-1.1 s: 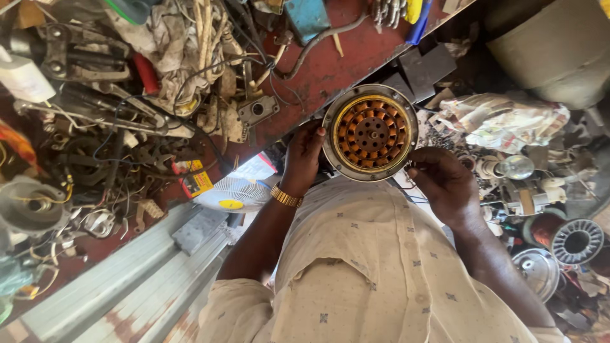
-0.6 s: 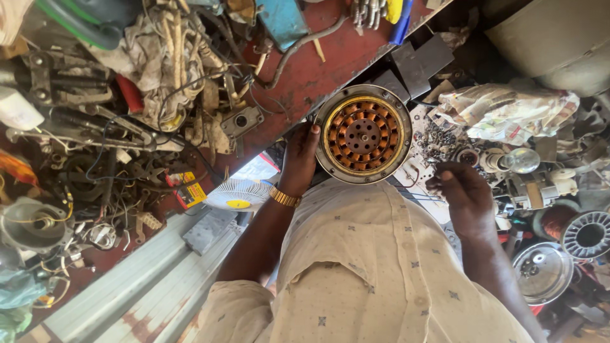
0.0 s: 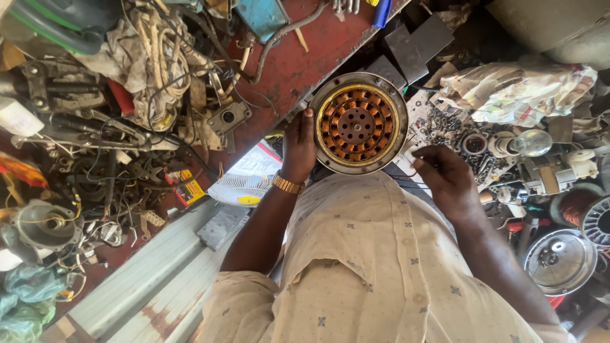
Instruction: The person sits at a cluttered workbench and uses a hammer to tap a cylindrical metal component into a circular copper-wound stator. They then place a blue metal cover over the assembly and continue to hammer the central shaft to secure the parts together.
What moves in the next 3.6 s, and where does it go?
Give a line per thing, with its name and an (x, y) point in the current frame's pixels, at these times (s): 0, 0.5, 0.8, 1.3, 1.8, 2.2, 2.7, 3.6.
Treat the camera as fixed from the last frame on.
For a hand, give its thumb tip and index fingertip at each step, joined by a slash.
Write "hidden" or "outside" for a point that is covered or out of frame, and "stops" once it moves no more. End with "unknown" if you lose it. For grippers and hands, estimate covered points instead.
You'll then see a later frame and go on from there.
left hand: (308, 112)/(316, 123) (307, 113)/(316, 116) (310, 112)/(318, 118) (310, 108)/(317, 110) (312, 109)/(319, 116) (313, 108)/(320, 116) (313, 108)/(321, 116) (313, 129)/(308, 110)
right hand: (417, 164)/(416, 154) (374, 145)/(354, 101) (374, 148)/(340, 105) (372, 151)/(358, 101) (365, 159)/(367, 103) (378, 148)/(339, 98) (361, 169)/(373, 107) (453, 192)/(460, 182)

